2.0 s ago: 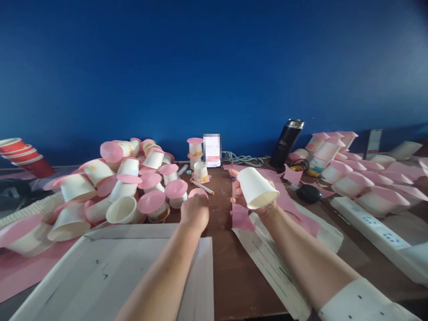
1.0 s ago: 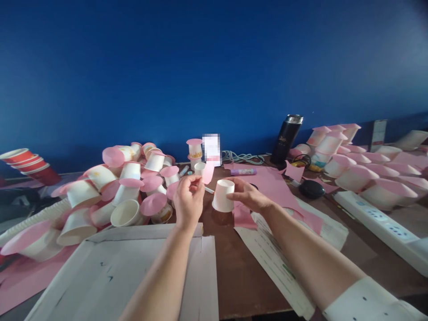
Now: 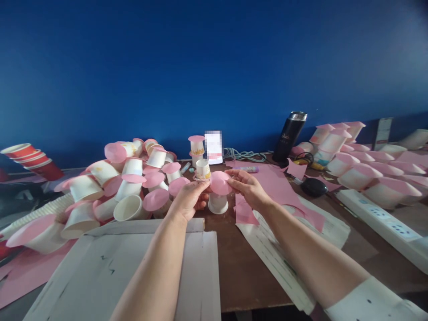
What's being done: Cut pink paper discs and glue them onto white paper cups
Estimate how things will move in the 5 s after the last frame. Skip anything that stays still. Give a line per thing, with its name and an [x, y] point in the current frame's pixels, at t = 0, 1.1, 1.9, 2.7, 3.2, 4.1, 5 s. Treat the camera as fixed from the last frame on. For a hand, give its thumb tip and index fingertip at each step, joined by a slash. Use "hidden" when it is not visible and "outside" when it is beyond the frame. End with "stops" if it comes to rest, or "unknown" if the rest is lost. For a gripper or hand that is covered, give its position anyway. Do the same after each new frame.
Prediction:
pink paper disc: [220, 183] [218, 191] stops
left hand: [212, 180]/[210, 184] [214, 185]/[208, 192] stops
right hand: [229, 179]/[226, 173] [225, 186]/[222, 179] [223, 186]/[220, 182] [222, 185]/[219, 187] stops

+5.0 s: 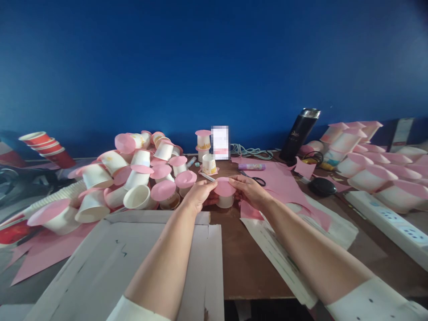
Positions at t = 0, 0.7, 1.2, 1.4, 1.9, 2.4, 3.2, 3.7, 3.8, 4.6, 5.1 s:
left hand: [220, 180]/[216, 184] [221, 179]/[218, 185] [222, 178]/[219, 187] [221, 178]/[218, 187] [220, 178]/[218, 188] [220, 178]/[217, 188] [227, 182]/[219, 187] [229, 185]/[219, 188] [229, 185]/[219, 186] [223, 185]/[228, 174] [225, 183]/[228, 174]
right hand: [228, 179]/[226, 183] [222, 188]/[222, 176] [221, 188]/[221, 178] [221, 188]/[221, 177] [221, 188]/[222, 174] [220, 187]/[225, 170] [225, 182]/[230, 168] [225, 182]/[230, 169] [225, 182]/[232, 165] [223, 184]/[227, 169] [229, 181]/[228, 170]

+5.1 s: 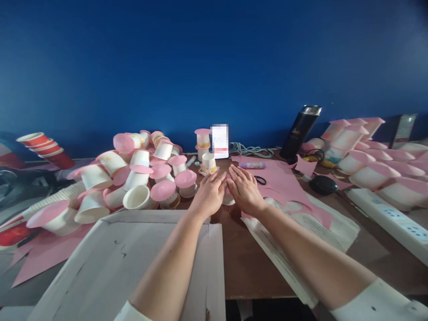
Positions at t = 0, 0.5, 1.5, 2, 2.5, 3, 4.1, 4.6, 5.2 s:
white paper cup: [228, 199] [228, 199] [230, 185] [235, 176] [211, 158] [207, 159] [204, 151] [213, 155] [211, 157]
pink paper disc: [227, 180] [228, 180] [231, 175] [231, 166] [190, 152] [190, 154] [192, 151] [199, 155] [201, 155]
white marker with orange end: [203, 174] [203, 174] [203, 174] [203, 174] [203, 174] [218, 176] hidden [263, 160] [284, 154]
left hand: [225, 182]/[228, 173] [226, 182]/[228, 173] [210, 166]/[214, 167] [234, 181]/[232, 177] [213, 166]/[196, 154] [212, 168]/[194, 160] [207, 164]/[202, 161] [213, 165]/[207, 167] [217, 167]/[208, 167]
right hand: [230, 180]/[228, 169] [229, 180]/[228, 170] [229, 190]/[239, 160] [234, 177]/[234, 162] [224, 185]/[218, 178] [218, 179]/[218, 175] unknown

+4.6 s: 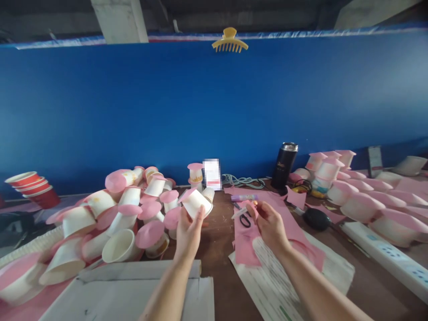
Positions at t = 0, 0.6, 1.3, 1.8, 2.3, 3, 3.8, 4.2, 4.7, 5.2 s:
white paper cup: [197, 204] [198, 205] [210, 207] [221, 214] [224, 209] [215, 210] [218, 210] [214, 208] [230, 212] [229, 212]
pink paper disc: [189, 194] [191, 194] [202, 195] [217, 199] [224, 194] [215, 198] [220, 197] [220, 195] [239, 202] [234, 198]
white marker with orange end: [243, 210] [260, 207] [264, 212] [245, 233] [246, 239] [251, 220] [248, 227] [252, 223] [247, 218] [247, 215]
left hand: [202, 205]/[198, 205] [206, 207]/[198, 205] [210, 211]/[212, 209] [224, 219]/[221, 208] [217, 217]/[218, 218] [208, 217]/[206, 219] [218, 220]/[218, 223] [222, 220]/[225, 227] [239, 233]/[242, 226] [218, 218]/[218, 218]
right hand: [249, 205]/[248, 207] [255, 210]/[250, 200] [253, 213]/[249, 212] [234, 219]/[244, 233] [235, 217]/[243, 231] [253, 207]/[243, 213] [241, 228]/[238, 221] [240, 220]/[239, 214] [238, 216]/[238, 209] [239, 219]/[238, 207]

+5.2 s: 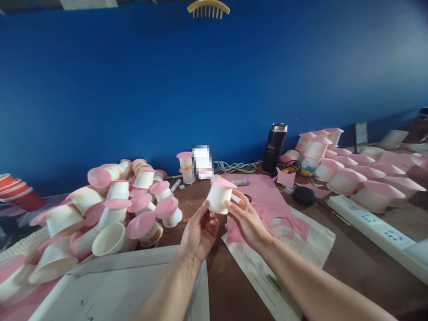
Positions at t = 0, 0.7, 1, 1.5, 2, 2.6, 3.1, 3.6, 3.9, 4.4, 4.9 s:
white paper cup: [219, 197] [218, 199] [205, 194] [206, 195] [209, 197] stops
pink paper disc: [223, 183] [222, 185] [204, 181] [205, 182] [211, 184] [213, 185] stops
white marker with orange end: [235, 198] [235, 199] [249, 195] [240, 218] [239, 215] [236, 214] stops
right hand: [228, 202]/[228, 191] [226, 203]/[225, 189] [239, 192]/[241, 186] [228, 216]/[222, 203] [226, 212]/[220, 203] stops

